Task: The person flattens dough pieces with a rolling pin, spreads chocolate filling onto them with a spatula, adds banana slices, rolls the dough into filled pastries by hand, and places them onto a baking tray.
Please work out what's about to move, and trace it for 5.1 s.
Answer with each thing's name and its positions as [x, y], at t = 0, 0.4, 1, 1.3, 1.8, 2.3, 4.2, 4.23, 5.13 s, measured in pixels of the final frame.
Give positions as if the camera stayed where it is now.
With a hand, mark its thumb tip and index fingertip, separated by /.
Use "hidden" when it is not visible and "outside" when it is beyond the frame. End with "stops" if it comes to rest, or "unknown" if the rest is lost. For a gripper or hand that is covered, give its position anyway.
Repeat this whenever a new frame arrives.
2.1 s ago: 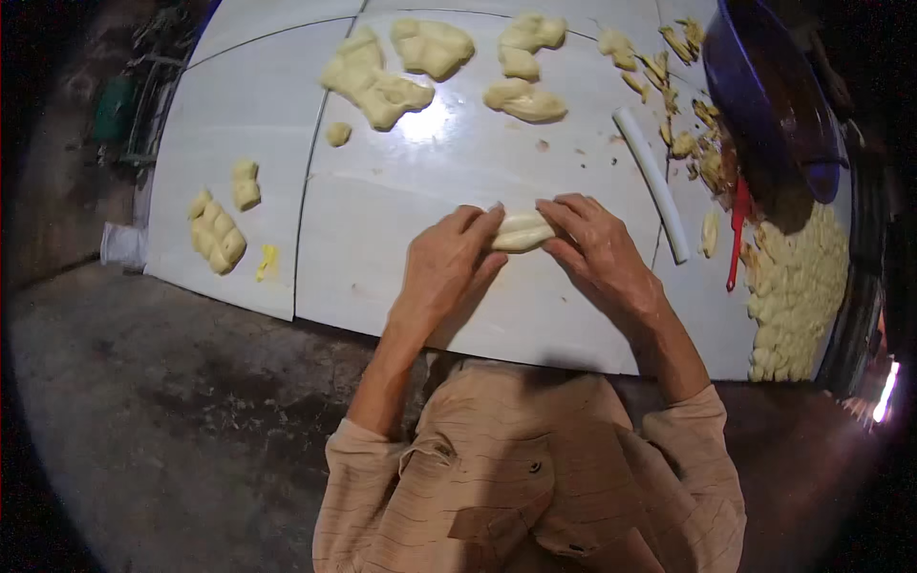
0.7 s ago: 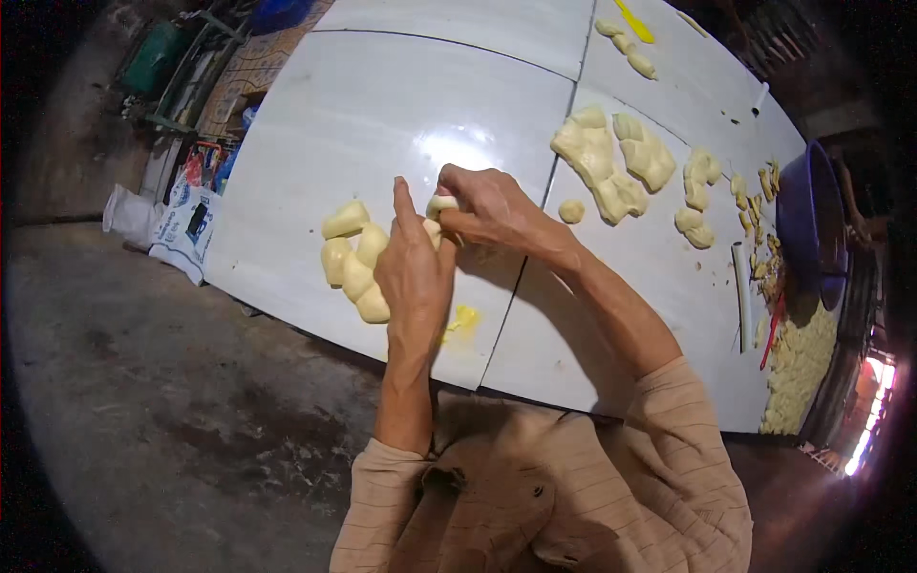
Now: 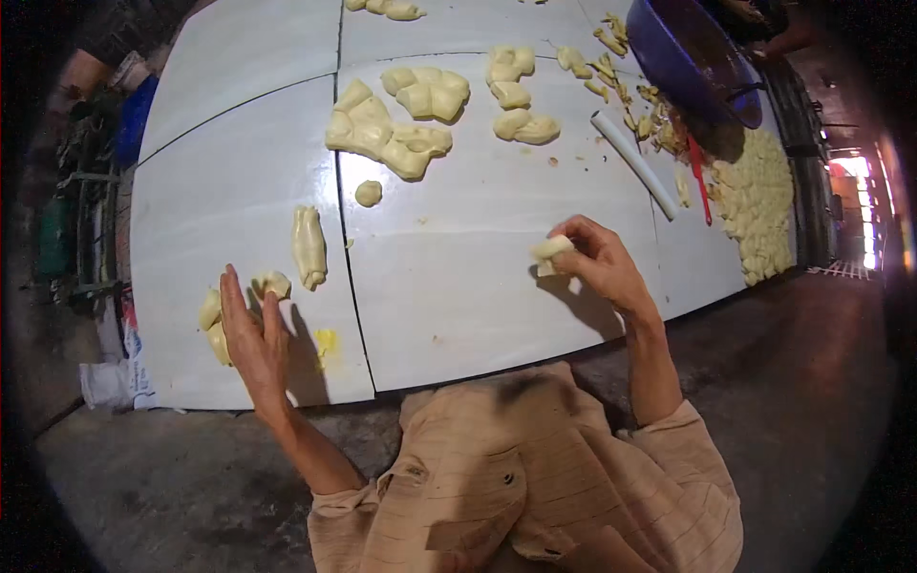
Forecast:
pale dough piece: [550, 254] [539, 276] [537, 276] stops
white rolling pin: [636, 163] [636, 163] [636, 163] [626, 150] [531, 279] [513, 222] [572, 179] [572, 179] [589, 185]
left hand: [265, 293]/[229, 267] [520, 327]/[520, 279] [524, 329]/[514, 274] [540, 335]/[523, 287] [499, 294]/[468, 260] [473, 197]/[442, 156] [510, 275]/[496, 231] [511, 276]/[497, 233] [521, 132]/[517, 110]
right hand: [556, 260]/[548, 240] [551, 276]/[555, 228] [558, 299]/[554, 263] [643, 181]/[652, 163] [550, 274]/[545, 231] [532, 236]/[527, 190] [593, 200]/[598, 176] [591, 199]/[596, 175] [528, 123]/[529, 109]

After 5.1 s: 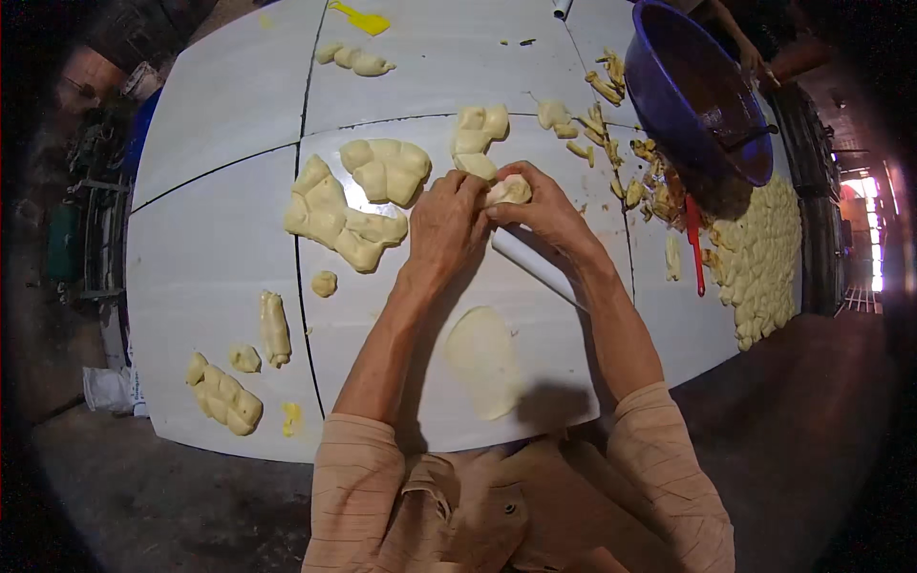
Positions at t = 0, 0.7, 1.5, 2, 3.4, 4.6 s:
pale dough piece: [509, 191] [490, 189] [571, 337] [555, 331] [567, 323] [567, 323]
white rolling pin: [542, 268] [542, 268] [542, 268] [542, 268] [545, 286] [563, 323]
left hand: [488, 206]/[484, 181] [478, 211]/[489, 181] [479, 270]/[473, 235] [576, 370]/[557, 329] [517, 258]/[488, 211] [549, 319]/[512, 294]
right hand: [494, 199]/[500, 176] [484, 198]/[486, 184] [561, 339]/[559, 320] [567, 367]/[565, 312] [570, 297]/[554, 259] [577, 301]/[573, 264]

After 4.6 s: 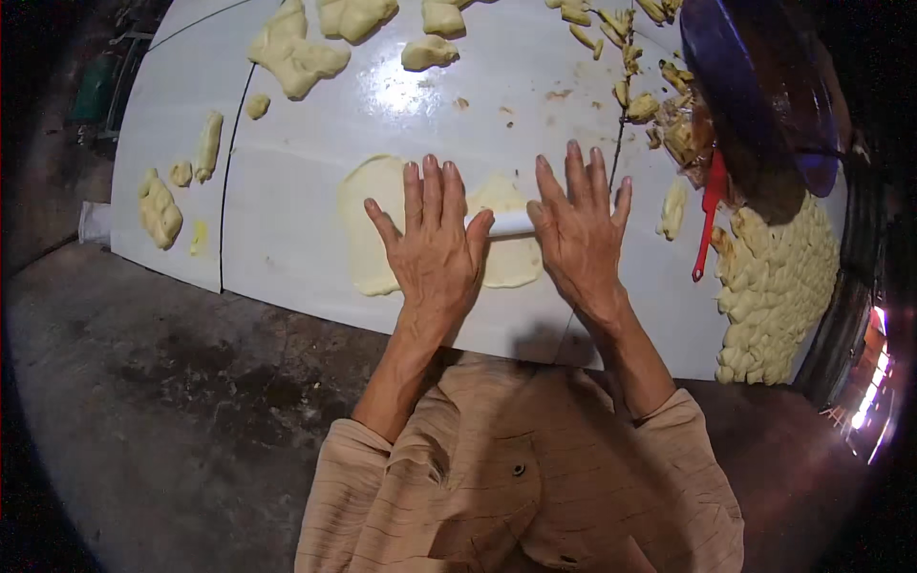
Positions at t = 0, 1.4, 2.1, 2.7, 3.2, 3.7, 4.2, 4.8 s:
white rolling pin: [504, 225] [610, 109] stops
red spatula: [711, 211] [711, 211] [711, 211] [765, 219] [764, 104] [766, 115] [773, 120] [794, 118]
left hand: [483, 210]/[447, 163] [441, 204]/[412, 138] [389, 222]/[352, 163] [477, 303]/[452, 246] [481, 309]/[461, 270] [476, 310]/[464, 277] [496, 307]/[495, 275] [478, 309]/[476, 276]
right hand: [530, 205]/[538, 158] [457, 214]/[466, 142] [628, 164]/[644, 148] [758, 239]/[757, 235] [760, 101]/[761, 90] [763, 117]/[754, 115] [770, 116]/[765, 121] [790, 116]/[780, 115]

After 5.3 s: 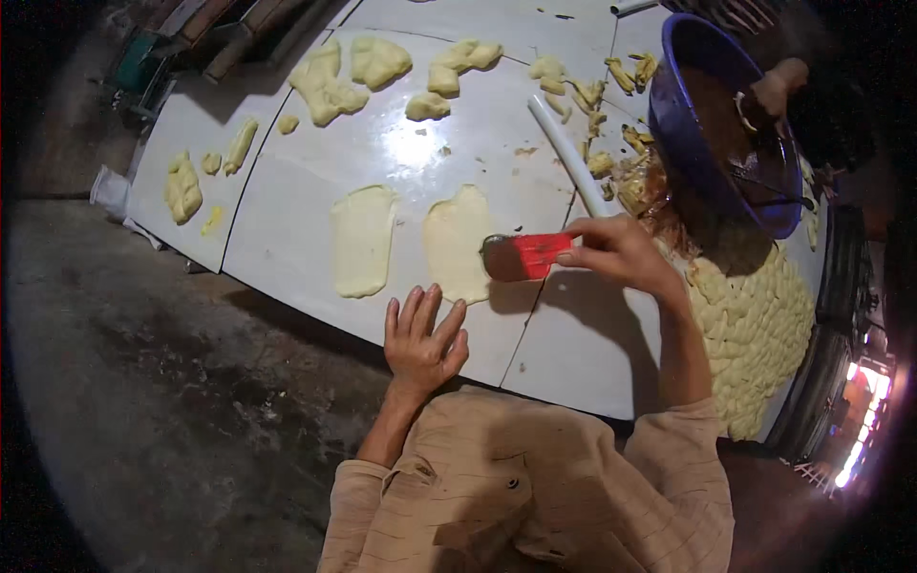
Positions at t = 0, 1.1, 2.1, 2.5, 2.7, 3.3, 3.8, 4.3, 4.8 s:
red spatula: [545, 254] [526, 266] [407, 254] [404, 260] [402, 253] [722, 186] [741, 195] [784, 195] [727, 123]
left hand: [457, 329]/[459, 301] [467, 328]/[466, 297] [419, 299]/[376, 241] [407, 316]/[374, 260] [412, 317]/[383, 260] [383, 302]/[353, 261] [367, 297]/[341, 260] [371, 300]/[353, 264] [363, 299]/[340, 263]
right hand: [567, 257]/[566, 238] [537, 273]/[548, 259] [429, 252]/[445, 255] [426, 263]/[439, 252] [430, 252]/[442, 246] [720, 204]/[719, 204] [736, 202]/[734, 219] [786, 220]/[792, 208] [741, 119]/[743, 118]

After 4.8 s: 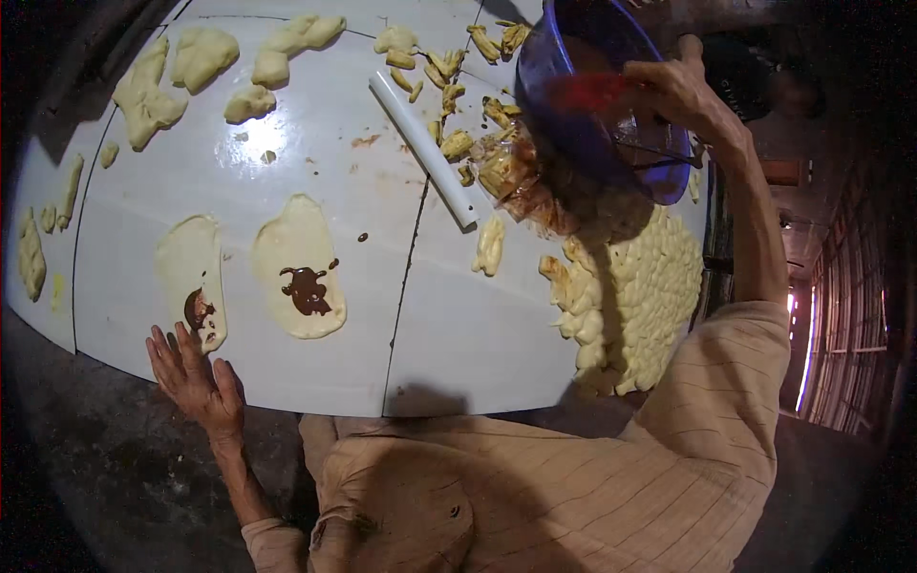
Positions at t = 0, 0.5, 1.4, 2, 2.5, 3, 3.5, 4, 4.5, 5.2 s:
red spatula: [609, 90] [675, 189] [680, 200] [581, 250] [562, 205] [554, 205] [557, 209] [585, 295] [576, 342] [531, 364]
chocolate-smeared plastic bag: [521, 178] [521, 178] [521, 178] [521, 178] [522, 185] [516, 179] [533, 188] [543, 266] [495, 333] [436, 344]
left hand: [213, 354]/[179, 319] [216, 355]/[182, 319] [219, 351]/[183, 317] [459, 246]/[454, 220] [495, 173]/[468, 158] [464, 184]/[462, 168] [489, 175]/[493, 163] [451, 301]/[487, 273] [388, 365]/[402, 362] [388, 323]/[382, 256]
right hand: [626, 86]/[627, 85] [690, 195]/[696, 189] [674, 214]/[683, 219] [570, 261]/[578, 259] [550, 216]/[556, 222] [539, 224]/[544, 224] [554, 223]/[558, 219] [564, 315]/[566, 307] [537, 363]/[542, 357] [499, 374]/[506, 367]

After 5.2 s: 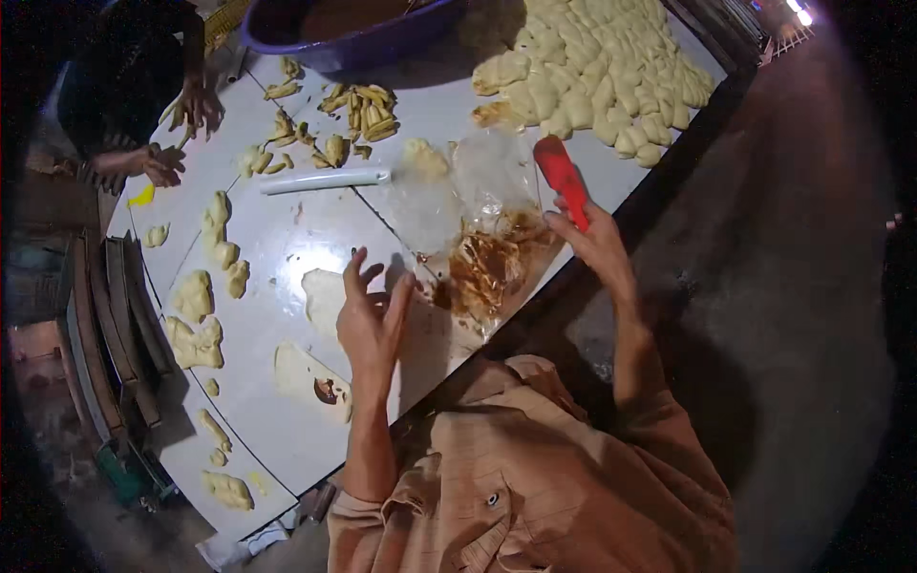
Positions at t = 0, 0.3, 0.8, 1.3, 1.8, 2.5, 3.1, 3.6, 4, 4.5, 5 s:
red spatula: [567, 185] [523, 174] [518, 192] [529, 109] [540, 152] [462, 284] [514, 236] [486, 288] [554, 220] [502, 294] [499, 289]
chocolate-smeared plastic bag: [480, 251] [477, 248] [471, 251] [476, 239] [472, 238] [478, 241] [482, 241] [484, 236] [486, 233] [490, 227] [488, 225]
left hand: [415, 277]/[371, 248] [435, 261]/[383, 205] [413, 257]/[408, 243] [414, 238]/[402, 247] [419, 260]/[408, 258] [449, 293]/[447, 283] [432, 282]/[443, 278] [436, 278]/[440, 280] [439, 254]/[435, 257] [440, 268]/[446, 270] [457, 278]/[446, 278]
right hand: [550, 219]/[557, 208] [502, 217]/[520, 184] [522, 202]/[524, 185] [516, 151]/[523, 151] [523, 188]/[532, 189] [499, 306]/[495, 289] [534, 263]/[533, 244] [510, 310]/[505, 285] [556, 266]/[558, 250] [525, 326]/[516, 297] [520, 314]/[521, 289]

